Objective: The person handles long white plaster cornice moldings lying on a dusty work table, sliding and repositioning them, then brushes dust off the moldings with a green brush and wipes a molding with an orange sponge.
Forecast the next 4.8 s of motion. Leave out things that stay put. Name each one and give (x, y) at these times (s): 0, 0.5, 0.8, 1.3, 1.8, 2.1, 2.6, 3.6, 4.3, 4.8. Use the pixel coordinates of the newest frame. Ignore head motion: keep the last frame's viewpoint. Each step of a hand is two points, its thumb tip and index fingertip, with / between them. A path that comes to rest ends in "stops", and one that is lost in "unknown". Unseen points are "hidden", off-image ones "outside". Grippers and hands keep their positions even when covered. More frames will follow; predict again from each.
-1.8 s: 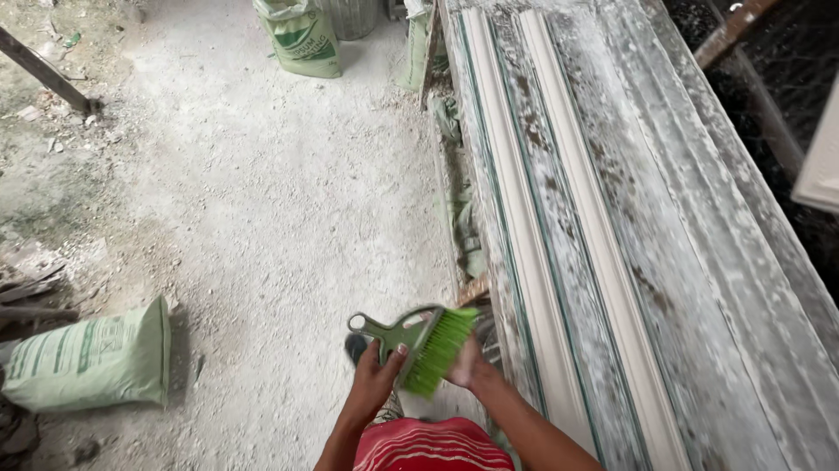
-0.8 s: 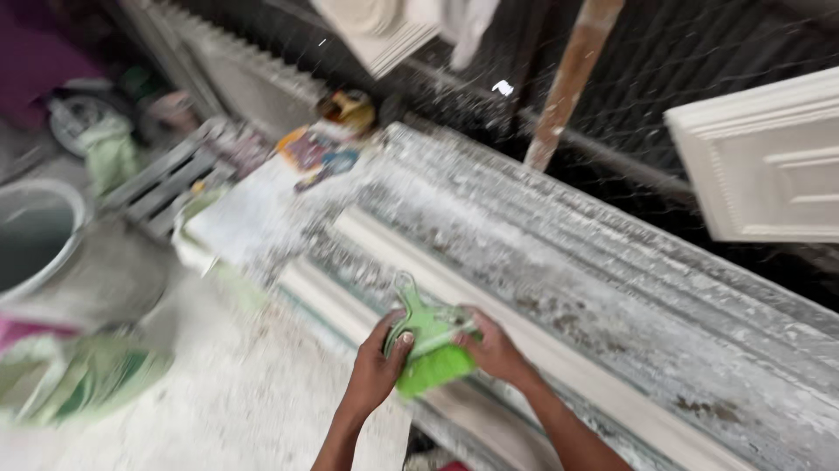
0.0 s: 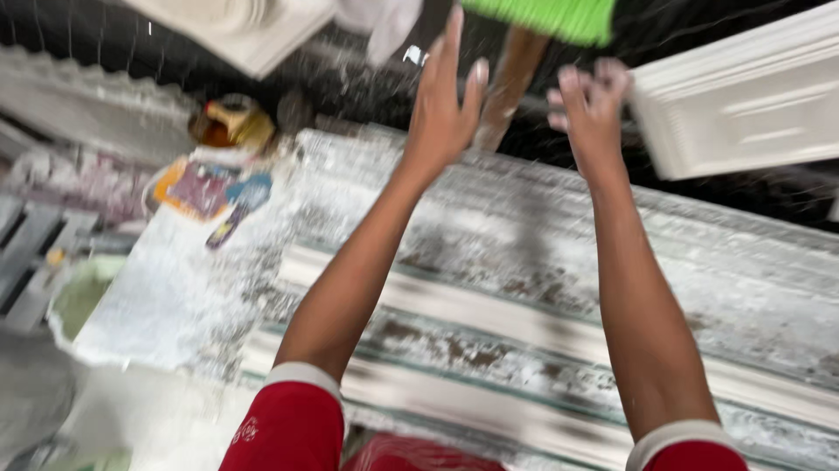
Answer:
long plaster cornice in green-edged mold: (551, 330) (551, 330) (551, 330) (579, 351) (604, 336) (611, 328) (613, 322) (597, 268) (504, 278) (504, 278)
left hand: (471, 82)/(449, 31) (249, 357)/(234, 340) (298, 273)/(277, 255) (310, 265)/(277, 258) (340, 251)/(319, 224) (475, 307)/(490, 281) (456, 286)/(472, 280) (442, 263)/(444, 242) (258, 355)/(211, 357) (266, 342)/(244, 341)
right hand: (570, 93)/(588, 89) (516, 418)/(516, 408) (505, 360)/(519, 356) (546, 346)/(543, 366) (548, 312)/(551, 328) (547, 305)/(537, 315) (745, 342)/(784, 371) (670, 332)/(696, 326) (591, 447)/(634, 460) (572, 449)/(604, 457)

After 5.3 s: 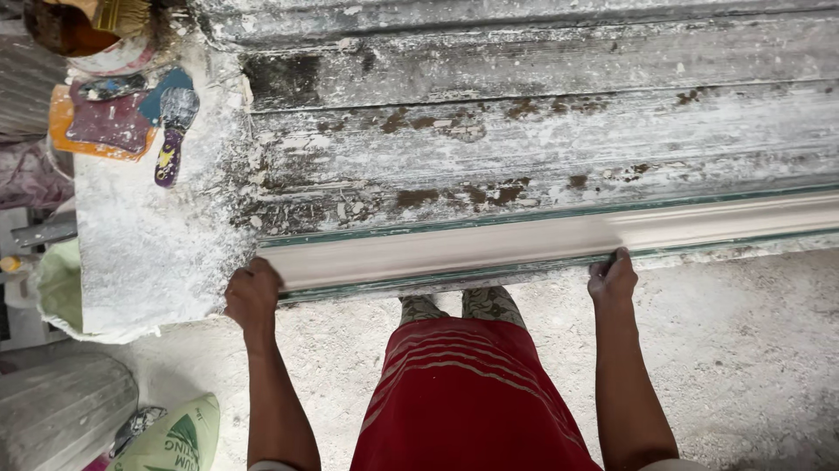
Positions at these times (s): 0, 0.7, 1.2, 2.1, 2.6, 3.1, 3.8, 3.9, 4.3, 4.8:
long plaster cornice in green-edged mold: (551, 239) (594, 222) (635, 223) (621, 96) (593, 105) (573, 85) (588, 59) (590, 59) (513, 74) (513, 74)
left hand: (255, 262)/(265, 277) (529, 248)/(532, 207) (523, 245)/(534, 223) (495, 100)/(508, 91) (489, 84)/(484, 72) (498, 66)/(493, 53) (518, 43)/(504, 14) (532, 49)/(509, 9) (526, 84)/(510, 57) (528, 184)/(511, 152)
right hand: (619, 241)/(613, 241) (623, 221)/(617, 233) outside outside (824, 32)/outside (790, 12)/outside (653, 91)/(673, 61) (655, 97)/(675, 64) (651, 96)/(669, 67) (494, 162)/(468, 171)

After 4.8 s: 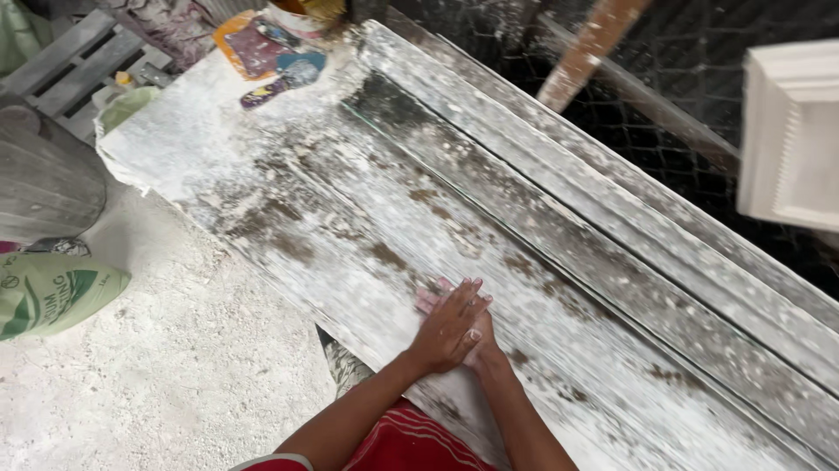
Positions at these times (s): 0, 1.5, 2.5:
flat orange scraper pad: (241, 46) (241, 46) (217, 168)
left hand: (480, 327)/(488, 293) (224, 91)/(223, 85) (186, 182)/(209, 171)
right hand: (478, 294)/(456, 285) (264, 185)/(282, 169) (253, 223)/(278, 218)

